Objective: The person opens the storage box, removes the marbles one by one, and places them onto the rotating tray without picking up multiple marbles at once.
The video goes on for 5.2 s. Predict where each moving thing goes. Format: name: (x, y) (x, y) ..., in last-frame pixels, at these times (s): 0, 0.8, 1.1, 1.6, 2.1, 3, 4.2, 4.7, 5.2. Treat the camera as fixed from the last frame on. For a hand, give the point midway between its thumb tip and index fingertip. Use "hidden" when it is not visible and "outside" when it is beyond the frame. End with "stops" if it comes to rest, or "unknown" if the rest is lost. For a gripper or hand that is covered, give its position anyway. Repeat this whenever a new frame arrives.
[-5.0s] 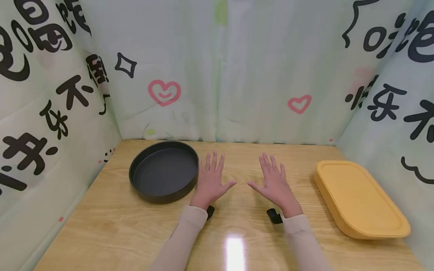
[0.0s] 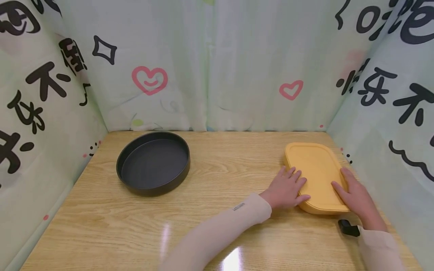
yellow plastic storage box: (315, 183) (285, 178) (274, 177) (261, 177) (249, 175) (231, 173) stops
yellow plastic lid: (317, 175) (286, 170) (275, 170) (261, 169) (249, 168) (231, 166) stops
left hand: (311, 187) (278, 173) unknown
right hand: (340, 173) (308, 167) (297, 167) (283, 169) (271, 170) (253, 167) (230, 190) (229, 194) (228, 194)

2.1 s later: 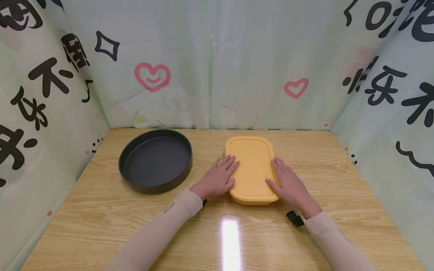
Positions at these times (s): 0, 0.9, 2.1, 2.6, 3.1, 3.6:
yellow plastic storage box: (252, 175) (234, 172) stops
yellow plastic lid: (252, 167) (234, 165) (234, 165) (234, 164) (234, 164) (235, 159)
left hand: (243, 169) (226, 166) (219, 182) (220, 180) unknown
right hand: (274, 169) (256, 166) (232, 189) (232, 193) (231, 193) (231, 183)

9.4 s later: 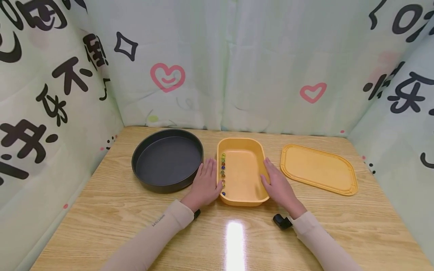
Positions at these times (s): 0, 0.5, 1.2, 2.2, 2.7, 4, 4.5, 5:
right hand: (267, 167) (268, 167) (270, 165) (270, 165) (269, 161) (254, 132) (242, 136) (238, 143)

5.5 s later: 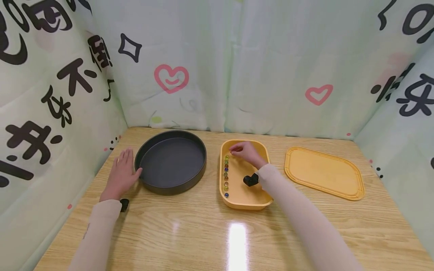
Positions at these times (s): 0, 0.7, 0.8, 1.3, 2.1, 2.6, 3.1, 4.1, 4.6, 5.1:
yellow-green glass marble: (227, 157) (227, 157) (227, 157) (227, 157) (230, 156) (230, 148) (216, 140) (179, 142) (176, 149) (178, 154)
right hand: (236, 152) (234, 155) (234, 155) (233, 157) (235, 156) (235, 148) (222, 140) (185, 142) (182, 149) (184, 153)

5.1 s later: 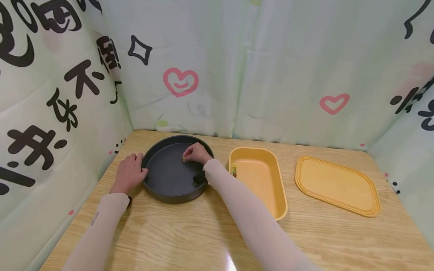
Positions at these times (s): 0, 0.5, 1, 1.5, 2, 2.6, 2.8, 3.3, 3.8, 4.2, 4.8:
right hand: (190, 158) (190, 160) (191, 160) (190, 153) (194, 145) (231, 148) (240, 150) (245, 156) (243, 160) (243, 161) (242, 163)

